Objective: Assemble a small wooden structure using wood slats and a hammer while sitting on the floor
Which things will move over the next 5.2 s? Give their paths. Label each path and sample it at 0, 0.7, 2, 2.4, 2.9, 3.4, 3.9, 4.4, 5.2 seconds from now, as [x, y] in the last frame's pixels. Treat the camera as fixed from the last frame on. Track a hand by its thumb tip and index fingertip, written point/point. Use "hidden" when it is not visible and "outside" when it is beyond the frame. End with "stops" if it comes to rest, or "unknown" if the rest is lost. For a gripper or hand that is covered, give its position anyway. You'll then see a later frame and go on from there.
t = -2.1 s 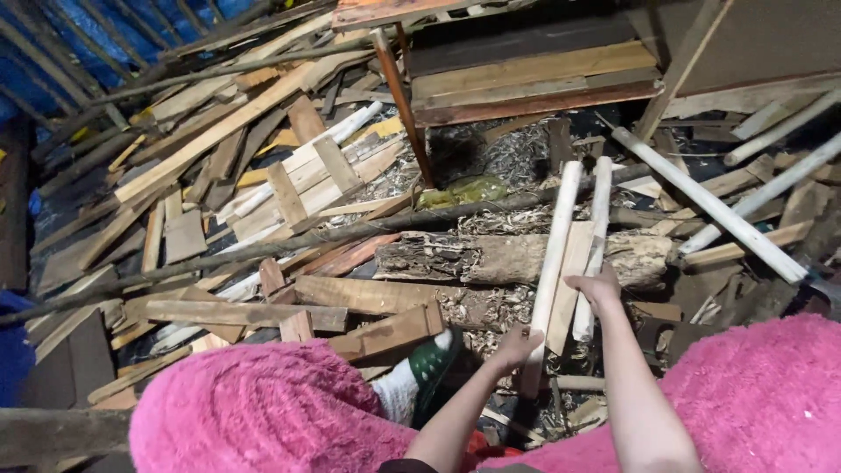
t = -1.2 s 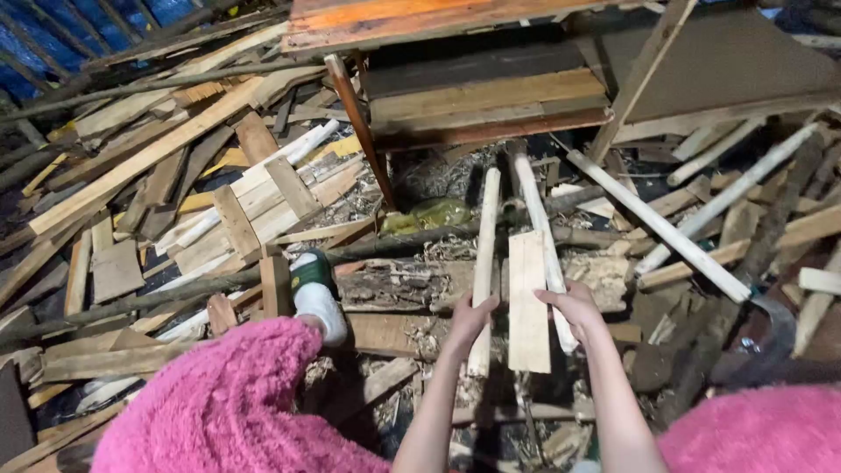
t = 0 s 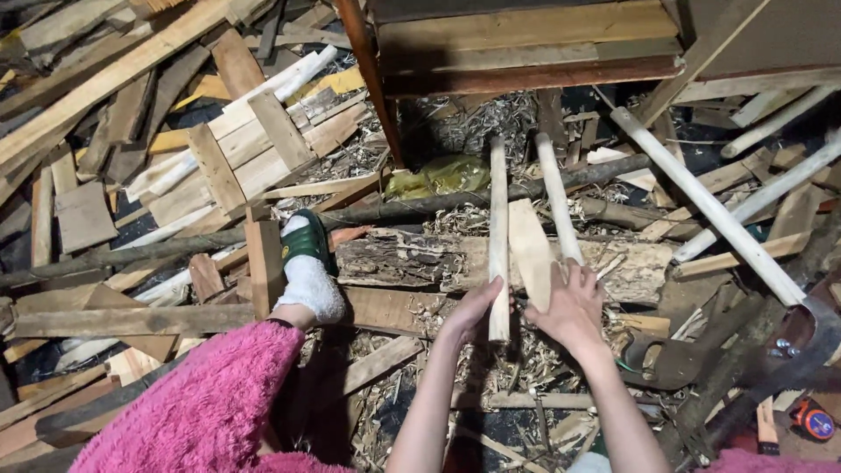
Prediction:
peeled round wooden stick: [561, 217] [579, 222] [646, 213] stops
short flat pale wood slat: [531, 256] [571, 265] [556, 268] [572, 269] stops
yellow plastic bag of nails: [440, 177] [440, 177] [440, 177] [440, 177] [440, 177] [440, 177] [440, 177] [440, 177] [466, 180]
left hand: [504, 275]/[506, 288] [497, 299]/[502, 299] [494, 263]/[509, 284] [507, 271]/[513, 290] [503, 271]/[510, 289] [523, 287]/[512, 291] [525, 294]/[503, 300] [419, 204]/[415, 206] [452, 186]/[423, 175]
right hand: [531, 309]/[556, 267] [636, 308]/[614, 253] [603, 296]/[572, 259] [555, 296]/[519, 254] [543, 290]/[506, 260] [543, 294]/[511, 255] [544, 296]/[518, 252] [552, 300]/[525, 254] [555, 302]/[526, 257]

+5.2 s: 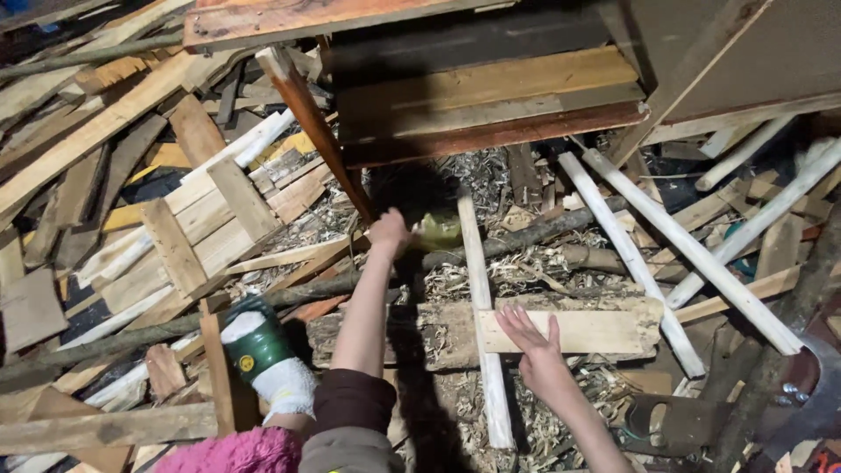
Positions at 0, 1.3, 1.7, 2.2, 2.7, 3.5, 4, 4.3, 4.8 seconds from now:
yellow plastic bag of nails: [434, 229] [416, 207] [331, 232] [393, 239] [387, 242] stops
left hand: [422, 230]/[391, 220] [392, 190]/[392, 184] [323, 179]/[315, 173] [379, 236]/[366, 226] [376, 222]/[379, 216] [397, 242]/[385, 209] [389, 241]/[391, 238] [386, 220]/[386, 232] [398, 226]/[392, 233]
right hand: [535, 358]/[500, 312] [527, 361]/[496, 311] [522, 359]/[490, 312] [520, 360]/[489, 312] [517, 358]/[488, 313] [517, 357]/[484, 313] [518, 350]/[487, 307] stops

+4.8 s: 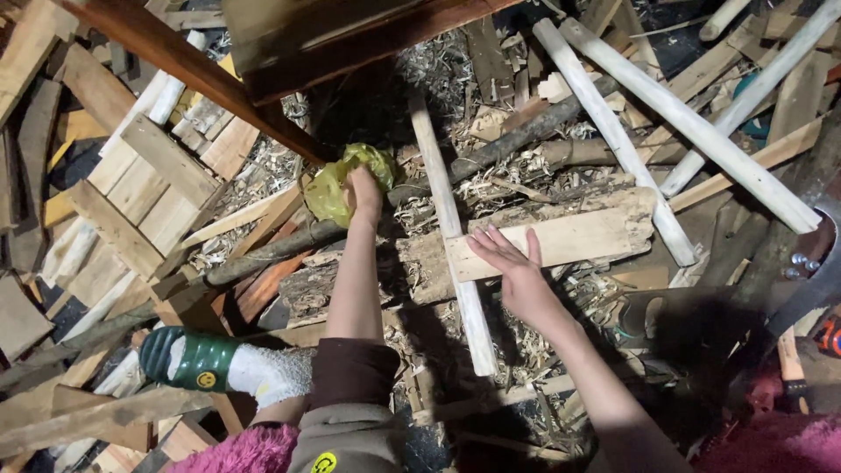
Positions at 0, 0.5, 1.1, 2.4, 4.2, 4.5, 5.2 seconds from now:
claw hammer with black and orange handle: [791, 364] [791, 364] [791, 364] [791, 364] [803, 374] [809, 361] outside
left hand: [369, 159]/[366, 167] [339, 179]/[345, 165] [358, 199]/[358, 169] [355, 171]/[350, 174] [485, 245]/[486, 237] stops
right hand: [508, 276]/[468, 241] [513, 278]/[472, 240] [514, 277]/[473, 239] [509, 281]/[469, 243] [771, 363]/[798, 376] [780, 348]/[823, 363] outside

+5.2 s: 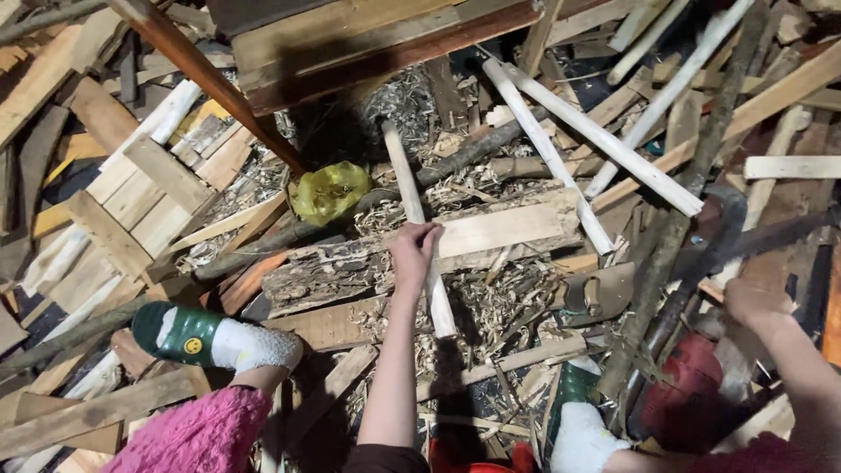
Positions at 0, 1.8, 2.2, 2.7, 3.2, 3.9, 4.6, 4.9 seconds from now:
claw hammer with black and orange handle: [736, 302] hidden [505, 295] [482, 269] [477, 279] [515, 263] [531, 258] [531, 260]
left hand: [439, 230]/[438, 225] [445, 222]/[447, 214] [402, 228]/[404, 227] [411, 220]/[425, 216] [417, 223]/[429, 221] [424, 229]/[422, 229] [431, 229]/[422, 224] [431, 228]/[424, 223]
right hand: [741, 286]/[749, 283] [799, 192]/[773, 176] [502, 267]/[498, 272] [485, 256]/[479, 259] [479, 267]/[473, 272] [515, 241]/[513, 244] [534, 241]/[531, 236] [530, 244]/[528, 238]

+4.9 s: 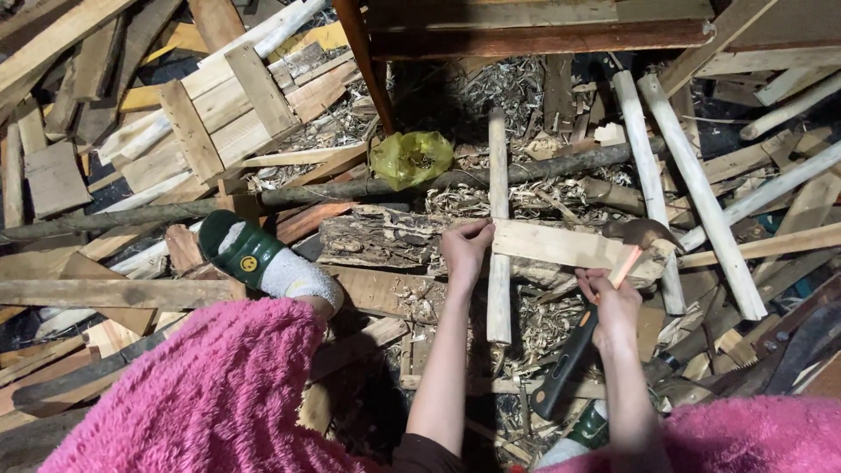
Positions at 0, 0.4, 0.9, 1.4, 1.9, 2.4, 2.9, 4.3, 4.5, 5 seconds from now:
claw hammer with black and orange handle: [601, 302] [595, 297] [552, 307] [564, 307] [565, 311] [562, 314] [559, 311] [561, 317] stops
left hand: [495, 231]/[490, 223] [499, 231]/[491, 223] [494, 228]/[487, 221] [493, 227]/[490, 226] [498, 258]/[490, 263] [511, 270]/[502, 274] [503, 275]/[499, 276] [513, 225]/[506, 214] [513, 227]/[510, 223] [509, 223]/[506, 222]
right hand: [594, 281]/[593, 274] [582, 277]/[578, 271] [539, 279]/[534, 275] [551, 277]/[550, 281] stops

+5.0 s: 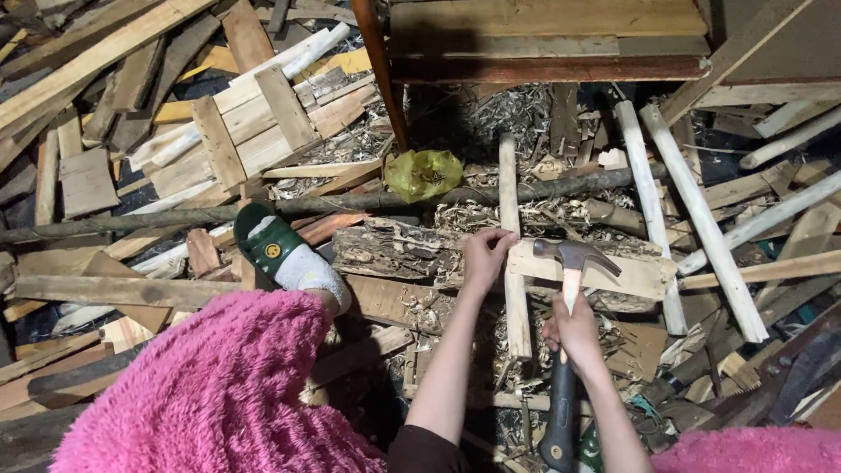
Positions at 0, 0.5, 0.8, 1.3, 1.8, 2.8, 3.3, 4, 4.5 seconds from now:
claw hammer with black and orange handle: [566, 331] [570, 329] [568, 331] [580, 314] [585, 308] [568, 291] [577, 288] stops
left hand: [516, 238]/[513, 238] [519, 246]/[516, 244] [521, 245]/[518, 244] [519, 245]/[515, 244] [520, 242]/[514, 245] [520, 240]/[516, 242] [512, 243]/[499, 226] [530, 249]/[532, 277] [527, 256]/[524, 283]
right hand: [557, 294]/[556, 295] [559, 298]/[557, 301] [558, 299]/[556, 302] [566, 287]/[577, 263] [563, 287]/[565, 243] [551, 269]/[551, 232] [559, 268]/[566, 224] [554, 269]/[558, 225] [558, 263]/[568, 218]

